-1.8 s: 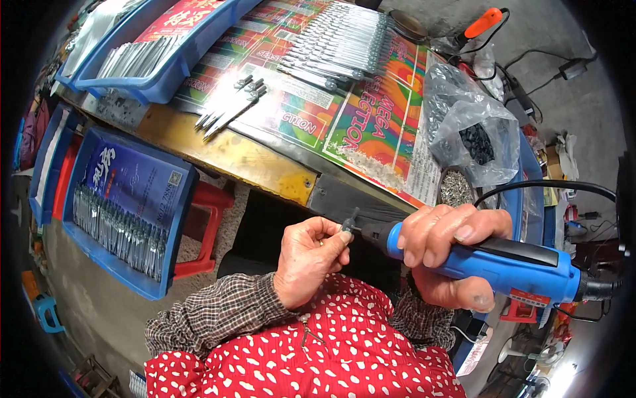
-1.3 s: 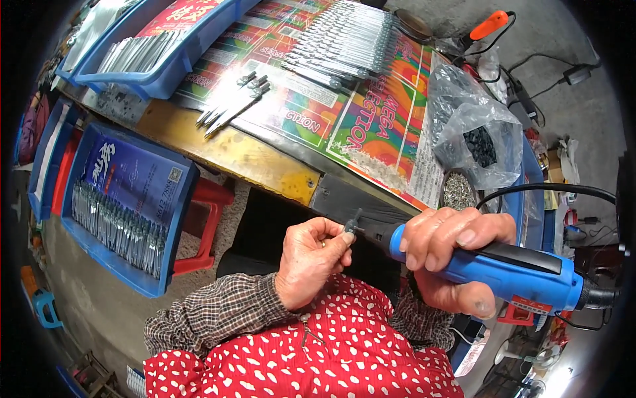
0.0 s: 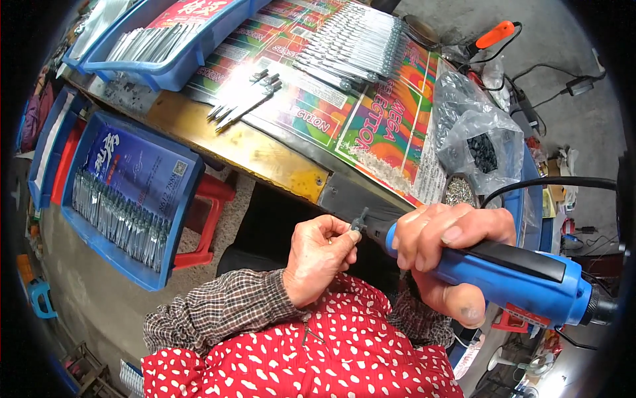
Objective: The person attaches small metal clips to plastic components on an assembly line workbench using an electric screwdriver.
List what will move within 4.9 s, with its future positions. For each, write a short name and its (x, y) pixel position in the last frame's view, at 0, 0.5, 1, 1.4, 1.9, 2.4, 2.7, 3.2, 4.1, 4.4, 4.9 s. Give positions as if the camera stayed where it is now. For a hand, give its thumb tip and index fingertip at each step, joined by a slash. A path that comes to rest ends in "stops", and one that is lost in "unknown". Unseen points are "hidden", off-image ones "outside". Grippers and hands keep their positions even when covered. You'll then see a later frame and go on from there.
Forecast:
blue electric screwdriver: (494, 269) (491, 260) (492, 261) (503, 283) (505, 310) (516, 270) (519, 258) (517, 245) (522, 241) (520, 230) (513, 218)
slim metal piece with dark plastic head: (356, 226) (357, 226) (356, 224) (353, 232) (346, 205) (270, 109) (265, 109) (254, 109) stops
slim metal piece with dark plastic head: (328, 81) (328, 81) (328, 81) (328, 81) (328, 81) (328, 81) (328, 81) (328, 81) hidden hidden (426, 112)
left hand: (357, 232)/(355, 239) (358, 232)/(354, 240) (357, 230)/(354, 239) (354, 239)/(359, 235) (350, 211)/(352, 211) (266, 114)/(268, 106) (253, 94)/(262, 87) (353, 85)/(358, 76) (366, 72)/(368, 65) (380, 75)/(391, 63) (390, 119)/(399, 108)
right hand: (464, 338)/(461, 235) (445, 321)/(445, 219) (460, 316)/(449, 216) (465, 343)/(464, 254) (447, 362)/(484, 287) (486, 304)/(495, 237) (496, 280)/(499, 223) (498, 257)/(497, 213) (504, 243)/(506, 209) (513, 222)/(505, 197) (509, 206)/(501, 187)

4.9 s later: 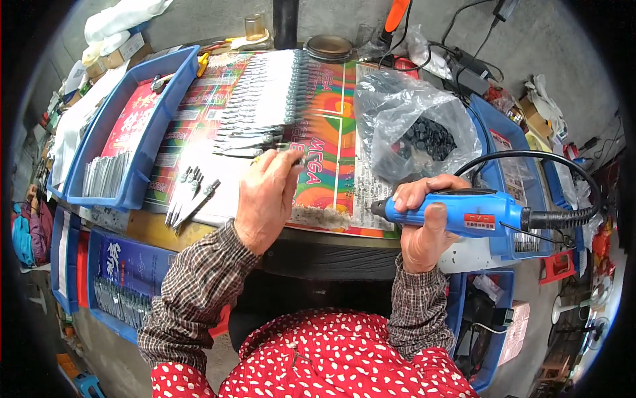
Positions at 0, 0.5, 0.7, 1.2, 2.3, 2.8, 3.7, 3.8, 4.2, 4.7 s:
blue electric screwdriver: (457, 212) (457, 210) (461, 215) (458, 237) (459, 247) (465, 248) (465, 248) stops
slim metal piece with dark plastic head: (295, 162) (313, 217) (330, 237) (332, 245) stops
left hand: (295, 169)/(298, 155) (309, 225)/(311, 211) (318, 243)/(324, 233) (320, 255)/(326, 246) (320, 256)/(330, 238) (320, 258)/(329, 240) (320, 259)/(330, 245) (319, 259)/(330, 247) (319, 262)/(330, 246) (321, 255)/(327, 243)
right hand: (437, 207)/(436, 181) (441, 206)/(443, 178) (449, 212)/(447, 181) (493, 256)/(454, 202) (496, 273)/(455, 212) (499, 274)/(461, 212) stops

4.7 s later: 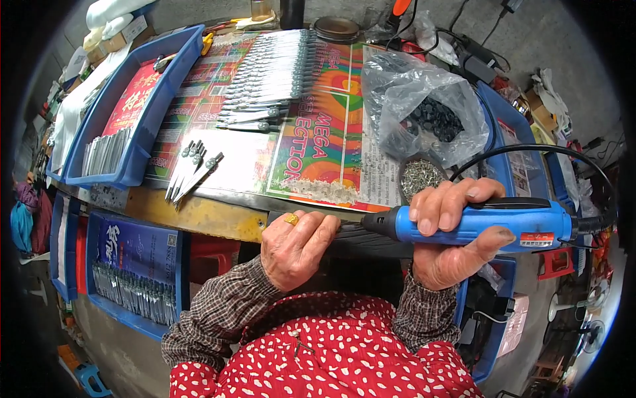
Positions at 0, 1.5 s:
blue electric screwdriver: (481, 224) (410, 283)
slim metal piece with dark plastic head: (340, 224) (312, 253)
left hand: (327, 231)/(334, 217) (313, 257)/(317, 262)
right hand: (514, 248)/(477, 188) (400, 351)/(386, 249)

